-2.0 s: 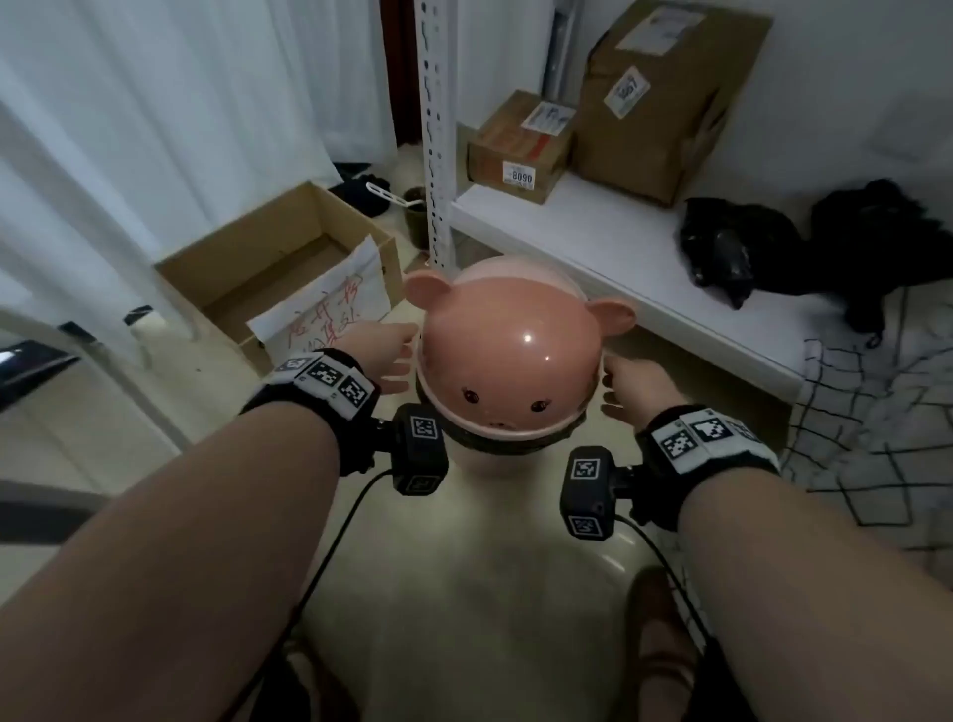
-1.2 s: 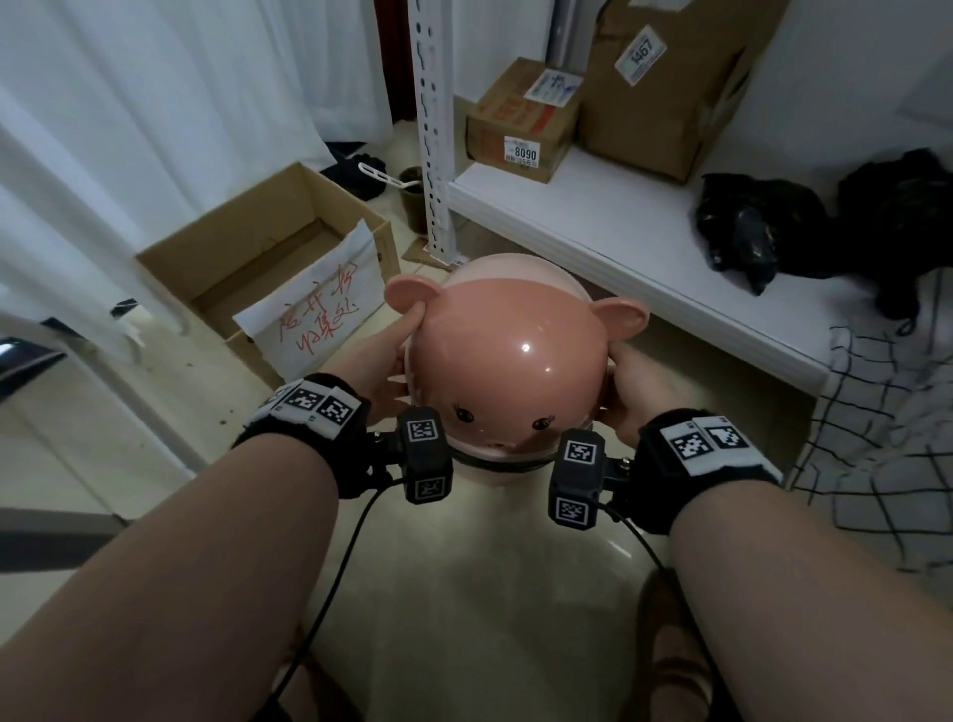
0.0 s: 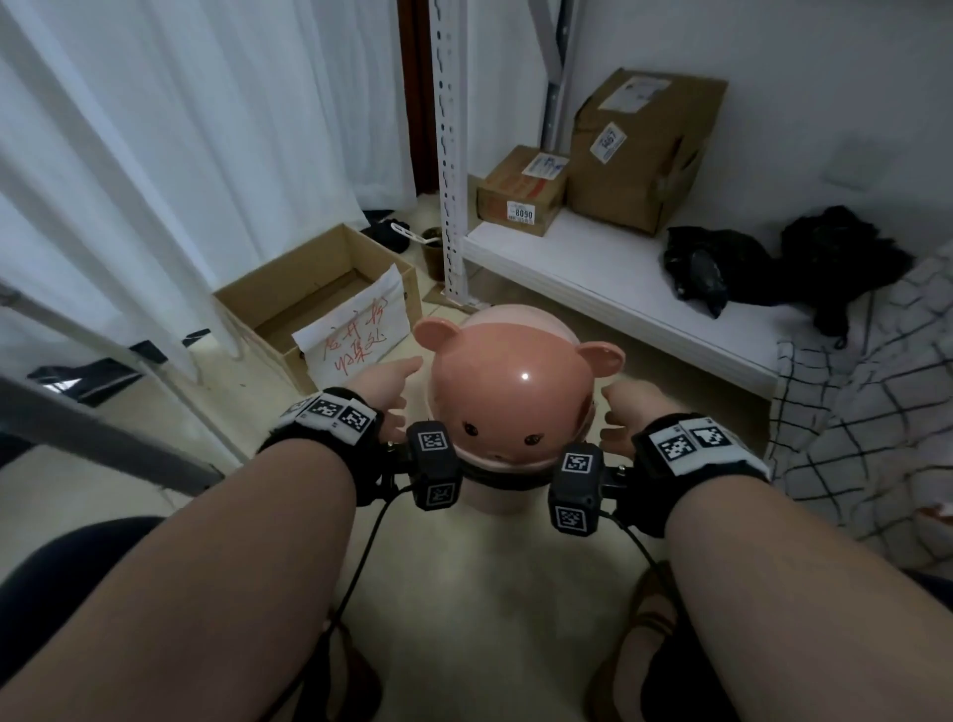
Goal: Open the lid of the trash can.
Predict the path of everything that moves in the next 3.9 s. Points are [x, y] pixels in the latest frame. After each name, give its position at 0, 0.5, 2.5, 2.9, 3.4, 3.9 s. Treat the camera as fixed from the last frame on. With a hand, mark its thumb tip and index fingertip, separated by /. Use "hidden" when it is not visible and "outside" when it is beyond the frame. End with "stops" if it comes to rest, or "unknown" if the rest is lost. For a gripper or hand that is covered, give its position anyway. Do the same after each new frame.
left hand: [424, 356]/[403, 374] [426, 355]/[411, 369] [446, 346]/[424, 380] [436, 335]/[438, 377] [436, 434]/[454, 371] [440, 422]/[427, 437]
right hand: [602, 398]/[602, 401] [625, 389]/[613, 402] [583, 405]/[576, 410] [582, 393]/[572, 400] [586, 387]/[577, 389] [559, 443]/[576, 456]

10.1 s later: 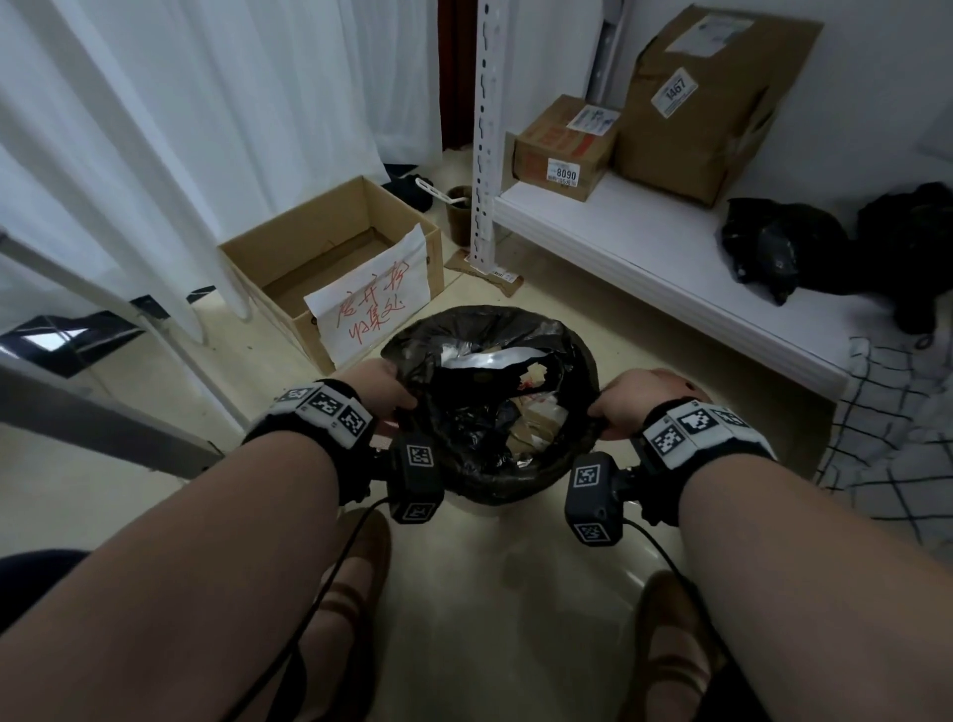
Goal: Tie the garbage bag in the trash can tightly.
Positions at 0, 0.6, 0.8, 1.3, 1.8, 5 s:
pink trash can body: [491, 503] [503, 475] [503, 488] [517, 497] stops
black garbage bag with blue drawstring: [491, 402] [501, 368] [500, 392] [497, 398] [512, 398] [517, 368]
left hand: [415, 402]/[416, 395] [421, 377]/[422, 355] [418, 397]/[415, 384] [418, 390]/[413, 399] [442, 359]/[445, 352] [395, 282]/[379, 286]
right hand: [589, 408]/[592, 406] [593, 376]/[600, 368] [583, 391]/[584, 391] [599, 399]/[605, 414] [605, 413]/[602, 409] [629, 309]/[634, 307]

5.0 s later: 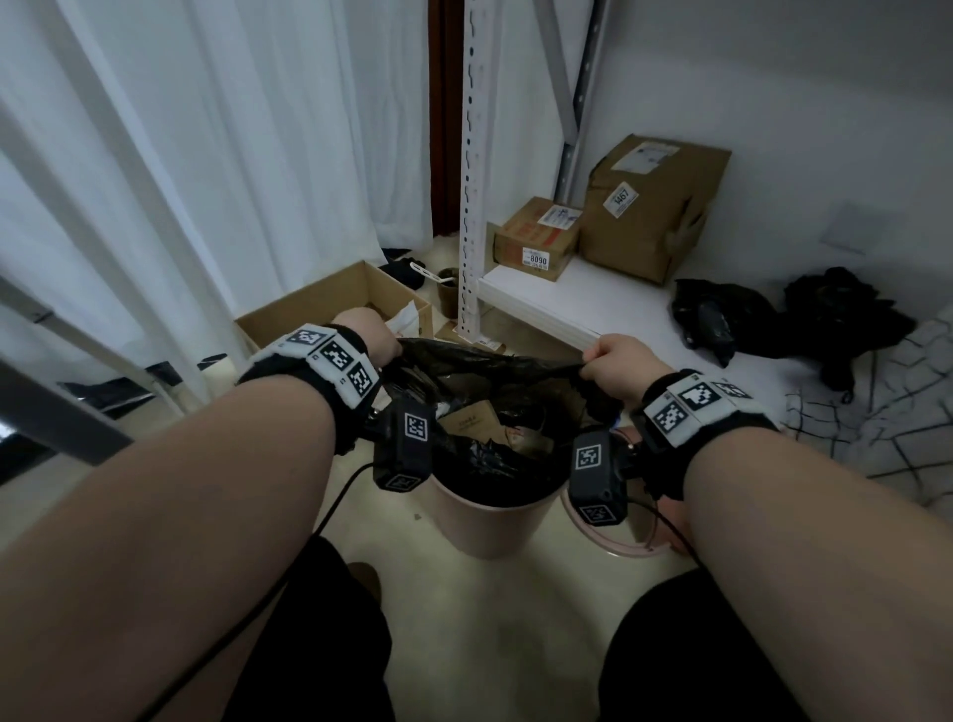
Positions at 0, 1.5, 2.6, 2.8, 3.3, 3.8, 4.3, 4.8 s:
black garbage bag with blue drawstring: [494, 420] [504, 435] [497, 445] [498, 439] [505, 436] stops
left hand: [394, 350]/[380, 353] [493, 310]/[507, 295] [516, 277]/[539, 244] [473, 328]/[488, 289] [515, 383]/[504, 394] [532, 380]/[531, 362] [536, 347]/[524, 366] [532, 325]/[530, 355]
right hand: [583, 370]/[585, 368] [537, 310]/[539, 296] [491, 340]/[488, 364] [513, 323]/[511, 354] [525, 306]/[525, 332] [525, 298]/[524, 324] [523, 394]/[523, 381] [511, 396]/[514, 381]

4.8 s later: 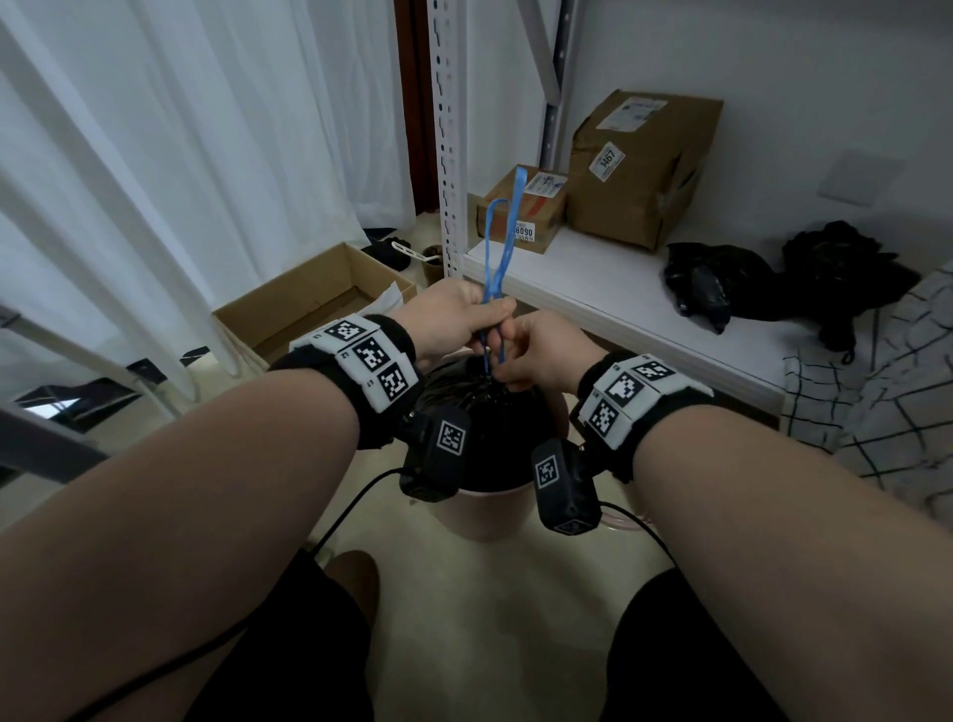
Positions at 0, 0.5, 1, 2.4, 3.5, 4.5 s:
left hand: [510, 301]/[508, 333] [480, 331]/[487, 332] [512, 305]/[511, 345] [490, 334]/[483, 326] [412, 316]/[405, 335] [483, 350]/[470, 344]
right hand: [492, 377]/[493, 361] [501, 306]/[510, 324] [484, 273]/[483, 304] [490, 351]/[493, 353] [537, 311]/[547, 320] [506, 357]/[532, 370]

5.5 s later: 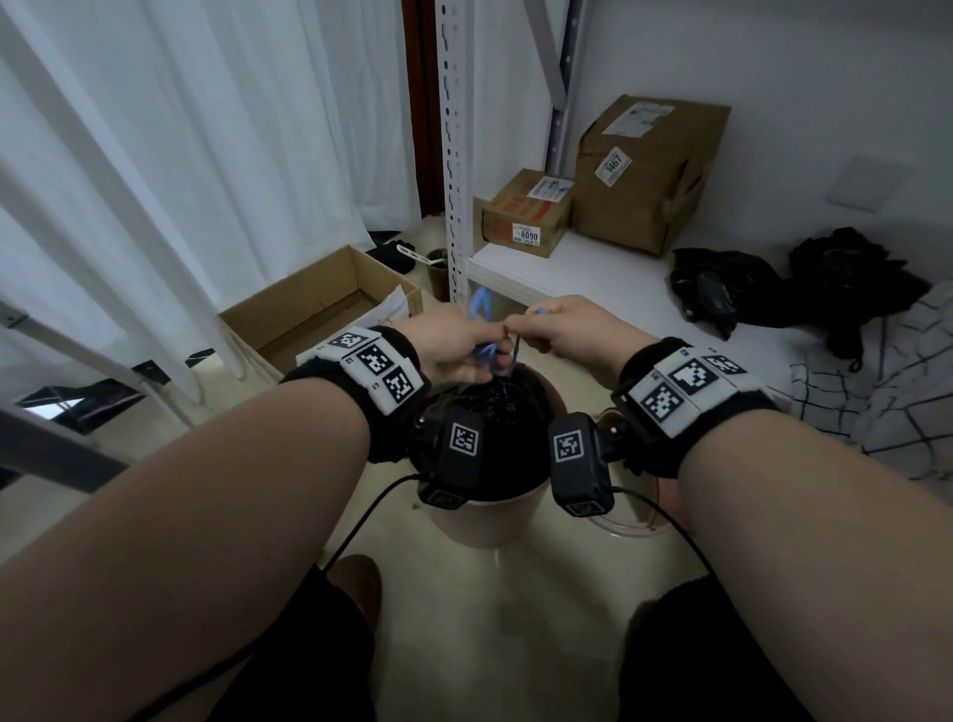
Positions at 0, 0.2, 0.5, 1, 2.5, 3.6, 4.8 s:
left hand: [508, 333]/[504, 347] [517, 332]/[522, 351] [521, 357]/[521, 375] [496, 332]/[504, 350] [499, 356]/[486, 364] [465, 366]/[454, 378] [494, 430]/[495, 360]
right hand: [503, 325]/[535, 341] [513, 303]/[534, 326] [511, 290]/[513, 323] [533, 306]/[530, 332] [508, 369]/[508, 370] [547, 362]/[542, 371] [559, 392]/[551, 392]

